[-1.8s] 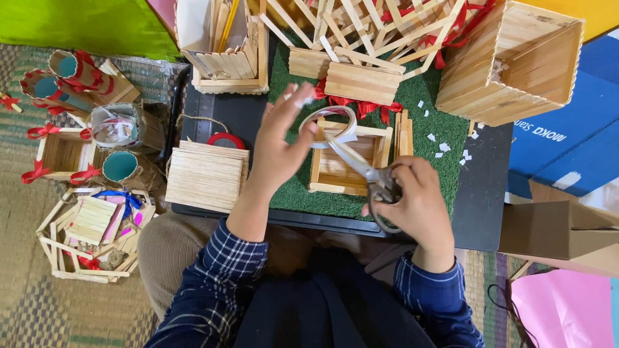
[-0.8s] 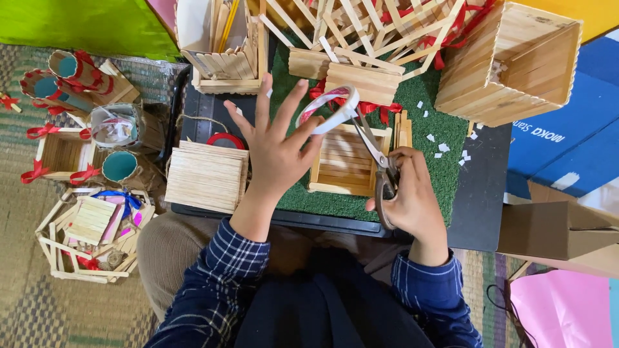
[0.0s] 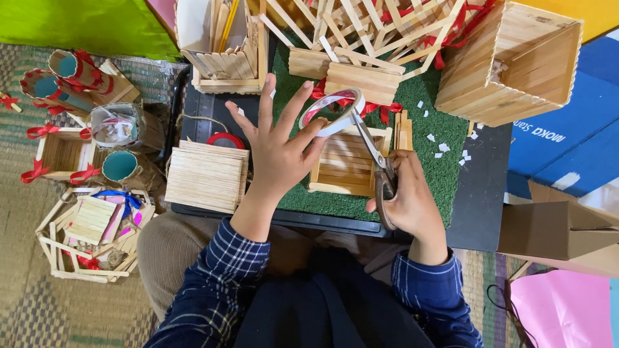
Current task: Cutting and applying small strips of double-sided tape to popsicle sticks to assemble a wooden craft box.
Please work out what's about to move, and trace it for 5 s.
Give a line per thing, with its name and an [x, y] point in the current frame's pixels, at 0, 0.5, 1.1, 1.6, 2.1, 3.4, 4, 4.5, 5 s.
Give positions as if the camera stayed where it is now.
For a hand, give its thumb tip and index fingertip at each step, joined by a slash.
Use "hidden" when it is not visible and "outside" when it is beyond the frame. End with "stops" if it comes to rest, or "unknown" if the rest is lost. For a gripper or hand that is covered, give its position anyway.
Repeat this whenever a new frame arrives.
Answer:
metal scissors: [379, 162] [378, 163] [375, 167] [359, 175] [358, 177] [387, 160] [380, 163] [388, 160] [360, 174]
roll of white double-sided tape: [332, 112] [332, 112] [338, 127] [338, 127] [338, 127] [331, 108] [333, 110] [339, 128] [339, 128]
left hand: [324, 123]/[324, 124] [325, 122]/[323, 124] [310, 131]/[304, 73] [326, 139]/[314, 86] [323, 138]/[315, 88] [323, 122]/[325, 120] [324, 120]/[326, 123] [347, 160]/[327, 89] [319, 131]/[314, 82]
right hand: [357, 215]/[385, 173] [354, 211]/[387, 177] [355, 204]/[388, 177] [346, 207]/[377, 180] [360, 208]/[377, 184] [357, 210]/[391, 163] [355, 208]/[388, 177] [360, 199]/[394, 173] [355, 204]/[378, 179]

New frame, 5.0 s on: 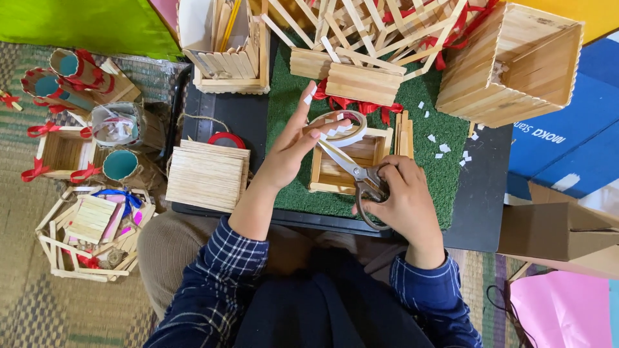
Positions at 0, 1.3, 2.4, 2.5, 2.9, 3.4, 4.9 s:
metal scissors: [360, 174] [387, 159] [376, 166] [376, 166] [375, 161] [376, 163] [353, 177]
roll of white double-sided tape: [339, 128] [320, 100] [325, 104] [326, 104] [327, 107] [331, 109] [338, 128]
left hand: [318, 131]/[314, 82] [310, 110]/[308, 110] [316, 115]/[316, 119] [316, 115]/[316, 119] [317, 116]/[316, 121] [318, 118]/[319, 122] [325, 135]/[345, 128]
right hand: [355, 204]/[378, 179] [355, 208]/[392, 169] [347, 217]/[389, 174] [346, 218]/[388, 172] [345, 217]/[384, 171] [348, 217]/[385, 174] [346, 205]/[374, 180]

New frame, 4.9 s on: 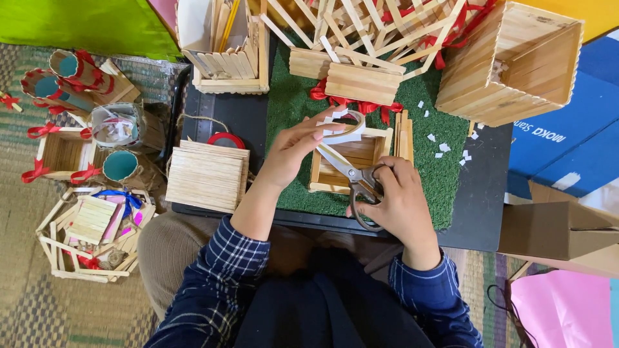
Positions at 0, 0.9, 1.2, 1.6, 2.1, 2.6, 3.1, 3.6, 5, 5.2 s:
metal scissors: [354, 176] [382, 162] [396, 159] [399, 155] [383, 157] [381, 158] [373, 166] [355, 171] [385, 163] [405, 157]
roll of white double-sided tape: [339, 127] [335, 126] [338, 126] [326, 110] [336, 103] [339, 106] [334, 124] stops
left hand: [326, 134]/[346, 127] [299, 122]/[284, 67] [319, 151]/[339, 106] [312, 118]/[315, 90] [320, 121]/[322, 106] [321, 125]/[325, 108] [311, 130]/[262, 64] [315, 128]/[279, 72] [320, 129]/[331, 98] [328, 144]/[327, 136]
right hand: [347, 204]/[374, 179] [368, 194]/[397, 173] [369, 195]/[410, 171] [364, 197]/[407, 168] [355, 213]/[388, 168] [353, 209]/[390, 177] [359, 197]/[385, 175] [352, 206]/[372, 179] [378, 192]/[401, 171] [377, 192]/[418, 171]

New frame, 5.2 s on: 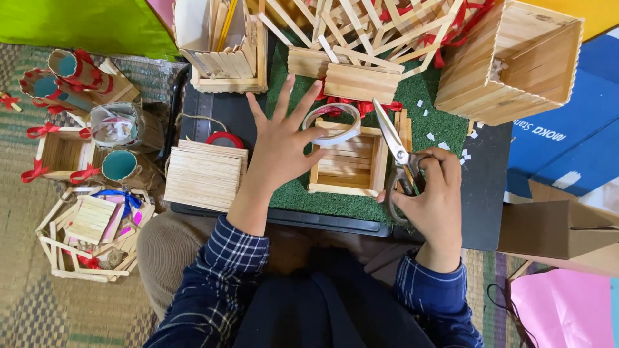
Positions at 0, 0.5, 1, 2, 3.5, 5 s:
metal scissors: [401, 158] [387, 160] [362, 175] [376, 163] [375, 161] [347, 178]
roll of white double-sided tape: [332, 124] [322, 100] [331, 107] [323, 107] [327, 112] [310, 127]
left hand: [325, 145]/[324, 137] [310, 117]/[311, 115] [317, 122]/[316, 123] [318, 119]/[315, 120] [320, 123]/[320, 124] [316, 142]/[293, 78]
right hand: [374, 192]/[414, 171] [354, 206]/[394, 166] [345, 227]/[377, 185] [348, 216]/[386, 173] [351, 212]/[385, 174] [344, 213]/[365, 183]

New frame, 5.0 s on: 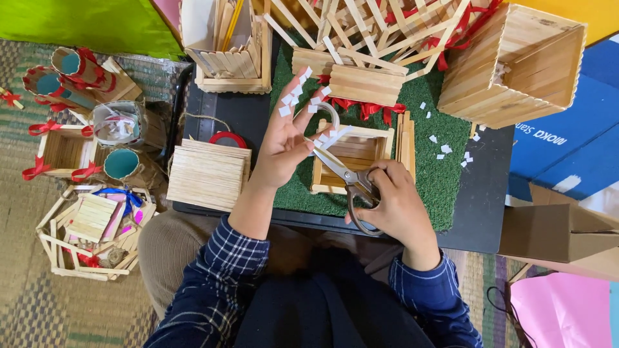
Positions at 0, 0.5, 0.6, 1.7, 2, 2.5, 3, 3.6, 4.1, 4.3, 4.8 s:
metal scissors: [350, 178] [346, 187] [346, 191] [355, 203] [353, 220] [412, 157] [392, 159] [382, 174] [382, 173] [400, 166] [358, 180]
roll of white double-sided tape: [316, 124] [316, 124] [316, 124] [316, 124] [316, 124] [314, 126] [305, 113] [325, 120] [327, 122] [322, 119] [332, 131]
left hand: [319, 141]/[297, 76] [315, 153]/[327, 106] [317, 157]/[333, 118] [320, 179]/[335, 167] [312, 208]/[328, 211] [317, 163]/[308, 133] [297, 127]/[297, 122] [316, 134]/[310, 137] [319, 136]/[313, 139] [315, 131]/[310, 135] [296, 128]/[277, 72]
right hand: [347, 212]/[368, 183] [345, 228]/[365, 193] [347, 234]/[366, 198] [362, 263]/[372, 211] [364, 277]/[365, 223] [381, 200]/[424, 171] [361, 205]/[397, 174] [364, 225]/[384, 183] [364, 220]/[388, 187] [379, 206]/[397, 175] [360, 218]/[376, 189]

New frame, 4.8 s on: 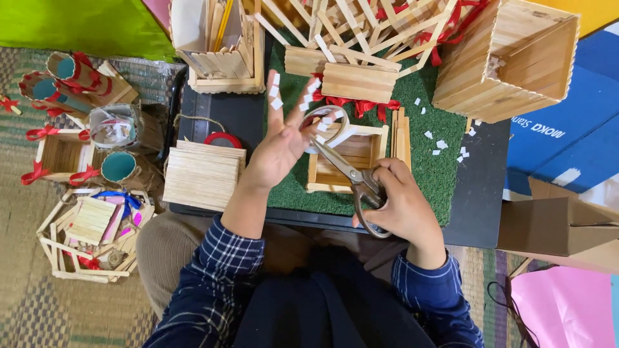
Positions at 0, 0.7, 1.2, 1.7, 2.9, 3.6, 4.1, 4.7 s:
metal scissors: [355, 177] [350, 181] [351, 189] [355, 186] [353, 190] [355, 204] [341, 207] [420, 170]
left hand: [290, 126]/[270, 71] [318, 141]/[286, 75] [309, 158]/[312, 91] [305, 139]/[289, 74] [318, 153]/[277, 81] [320, 185]/[275, 89] [311, 190]/[258, 93] [333, 160]/[318, 143]
right hand: [358, 215]/[373, 185] [352, 221]/[368, 190] [360, 225]/[369, 194] [359, 223]/[372, 191] [346, 250]/[368, 202] [403, 246]/[353, 227] [405, 241]/[329, 228] [435, 229]/[392, 189]

